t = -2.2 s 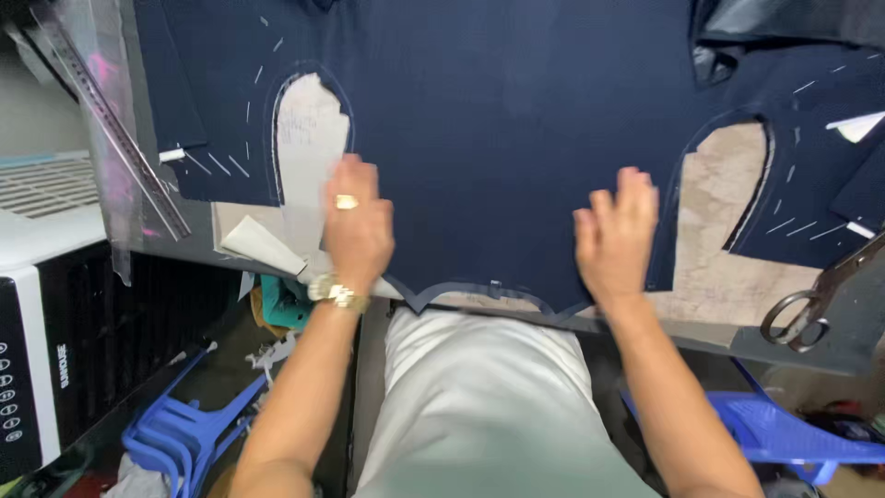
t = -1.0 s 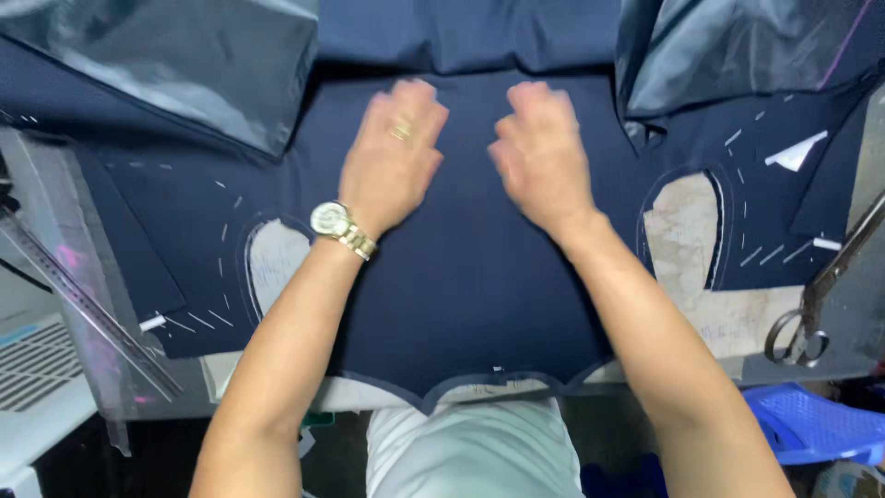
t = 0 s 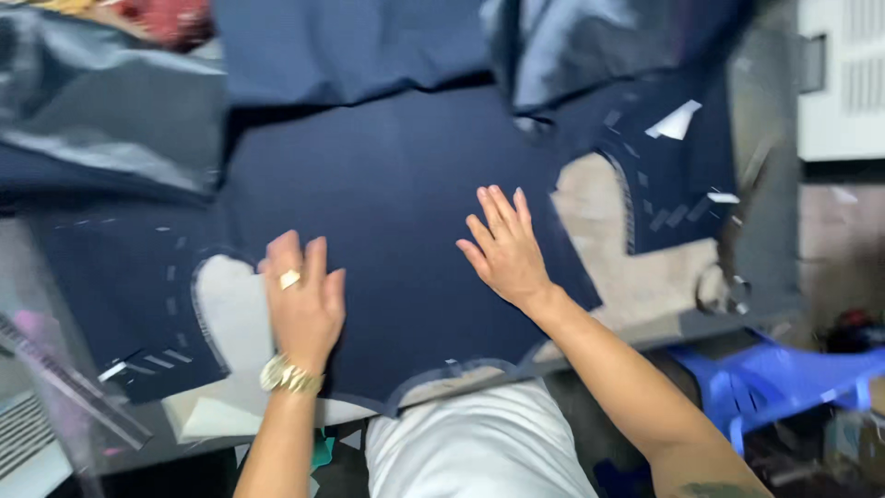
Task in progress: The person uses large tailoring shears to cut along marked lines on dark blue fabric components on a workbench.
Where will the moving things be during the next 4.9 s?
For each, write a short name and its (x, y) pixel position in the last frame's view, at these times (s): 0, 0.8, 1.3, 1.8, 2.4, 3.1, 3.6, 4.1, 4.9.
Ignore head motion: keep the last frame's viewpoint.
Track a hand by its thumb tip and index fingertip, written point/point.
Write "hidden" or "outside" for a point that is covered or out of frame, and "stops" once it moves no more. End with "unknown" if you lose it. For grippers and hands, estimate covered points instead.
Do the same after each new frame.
large metal tailoring shears: (730, 242) (730, 242) (716, 259) (723, 302) (680, 404) (631, 391) (638, 387) (628, 379) (624, 376)
left hand: (335, 266)/(312, 237) (450, 356)/(453, 335) (441, 401)/(444, 383) (408, 395)/(410, 379) (419, 401)/(428, 391) (582, 341)/(573, 313) (581, 323)/(586, 316) stops
right hand: (458, 240)/(473, 218) (730, 294)/(737, 281) (702, 262)/(712, 260) (751, 317)/(743, 304) (647, 426)/(647, 424) (666, 441)/(645, 439) (653, 437)/(632, 416) (637, 431)/(621, 408) (631, 429)/(620, 408)

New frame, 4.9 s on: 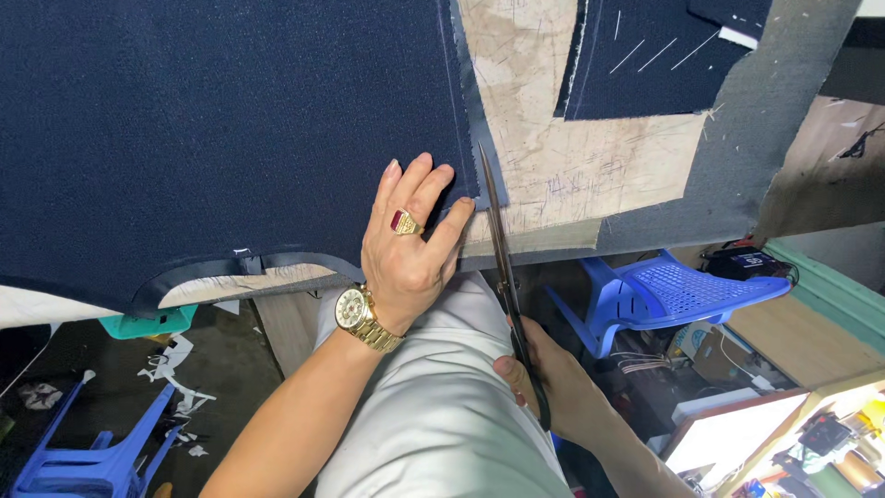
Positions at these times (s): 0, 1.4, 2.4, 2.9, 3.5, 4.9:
large metal tailoring shears: (509, 290) (503, 251) (498, 212) (497, 188) (493, 180) (558, 280)
left hand: (451, 212)/(469, 201) (452, 216)/(467, 202) (452, 217)/(467, 204) (455, 212)/(470, 204) (452, 211)/(469, 206) (437, 329)/(437, 316)
right hand: (499, 360)/(498, 325) (484, 325)/(489, 305) (474, 290)/(477, 278) (463, 269)/(475, 241) (460, 266)/(472, 244) (524, 356)/(524, 316)

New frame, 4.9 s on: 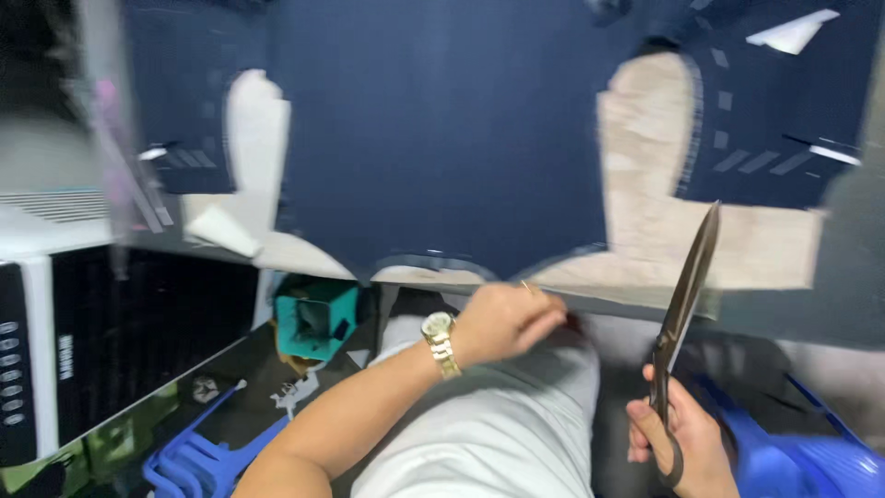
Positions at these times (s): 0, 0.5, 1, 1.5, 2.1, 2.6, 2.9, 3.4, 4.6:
large metal tailoring shears: (671, 339) (329, 327) (276, 309) (269, 300) (273, 292) (279, 277) (279, 265) (281, 247) (308, 286)
thin dark blue fabric strip: hidden hidden (273, 198) (277, 193) (276, 193) (277, 193) (279, 192) (279, 192) (271, 224)
left hand: (556, 321)/(557, 317) (236, 213)/(246, 206) (252, 215)/(260, 227) (267, 218)/(267, 230) (267, 218)/(269, 229) (268, 219)/(270, 228) (268, 219)/(270, 229) (268, 219)/(270, 228) (261, 246)/(253, 255)
right hand: (629, 403)/(634, 371) (315, 379)/(329, 389) (240, 351)/(250, 350) (226, 330)/(248, 328) (229, 323)/(251, 323) (236, 308)/(258, 309) (237, 298)/(259, 295) (241, 281)/(254, 285) (262, 325)/(280, 328)

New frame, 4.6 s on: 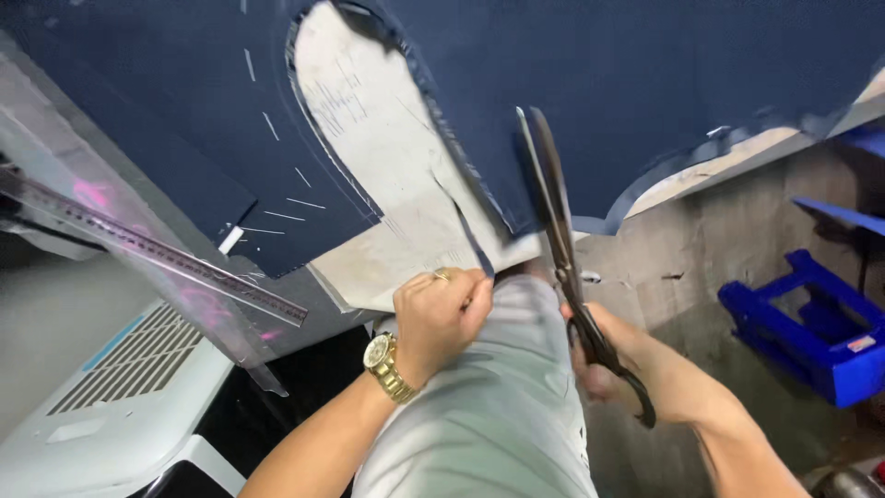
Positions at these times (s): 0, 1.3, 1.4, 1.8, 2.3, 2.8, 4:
large metal tailoring shears: (567, 277) (486, 239) (486, 238) (492, 253) (533, 133) (407, 73) outside
dark blue fabric jacket body: (588, 41) (588, 41) (588, 41) (588, 41) (588, 41) (588, 41) (637, 1)
left hand: (471, 268)/(468, 284) (408, 125)/(407, 94) (408, 124)/(408, 93) (382, 123)/(382, 80) (388, 107)/(407, 86) (377, 121)/(395, 114) (383, 112)/(400, 93)
right hand: (569, 358)/(567, 345) (516, 312)/(493, 309) (515, 306)/(493, 306) (511, 330)/(518, 324) (503, 205)/(526, 171) (444, 136)/(467, 95) (475, 108)/(513, 68)

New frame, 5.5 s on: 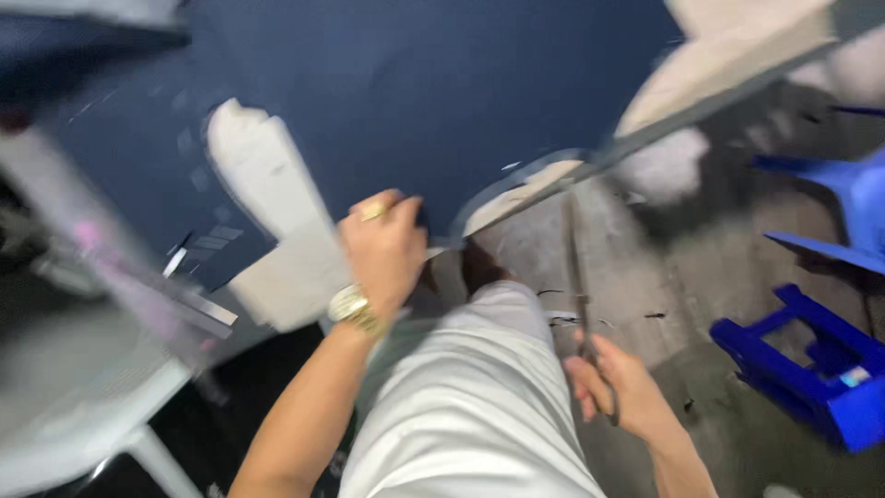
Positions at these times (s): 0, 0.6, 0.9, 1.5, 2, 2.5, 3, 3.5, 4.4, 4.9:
large metal tailoring shears: (581, 304) (608, 302) (588, 289) (577, 255) (559, 261) (557, 259) (557, 260) (561, 251) (569, 224) (567, 213)
left hand: (408, 226)/(417, 203) (419, 130)/(432, 123) (491, 118)/(508, 115) (595, 142)/(613, 118) (596, 139)/(608, 141) (592, 134)/(605, 141) (591, 137)/(604, 143) (591, 138)/(604, 142) (587, 141)/(603, 141) (593, 136)/(605, 133)
right hand: (572, 361)/(568, 339) (602, 359)/(617, 372) (587, 347)/(590, 358) (566, 296)/(542, 293) (540, 293)/(529, 295) (535, 290)/(528, 294) (537, 289)/(530, 296) (541, 277)/(531, 291) (540, 250)/(535, 272) (536, 235)/(530, 251)

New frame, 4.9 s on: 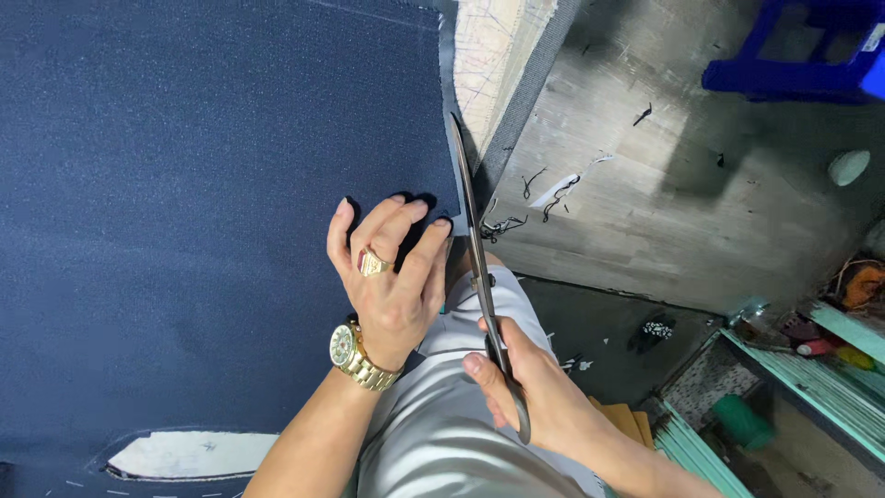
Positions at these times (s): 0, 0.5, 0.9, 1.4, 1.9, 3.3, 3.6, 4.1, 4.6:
large metal tailoring shears: (481, 277) (473, 262) (467, 241) (458, 235) (455, 207) (549, 298) (538, 300) (503, 308) (500, 305)
left hand: (438, 233)/(447, 225) (436, 236)/(444, 227) (423, 237)/(435, 226) (413, 237)/(428, 230) (405, 241)/(424, 230) (430, 404)/(425, 389) (417, 375)/(425, 355) (409, 372)/(421, 364) (415, 371)/(425, 366)
right hand: (467, 355)/(476, 339) (451, 340)/(461, 321) (435, 326)/(447, 306) (419, 321)/(432, 317) (402, 300)/(420, 291) (626, 330)/(631, 302) (610, 346)/(633, 301) (568, 354)/(556, 300) (562, 350)/(538, 294)

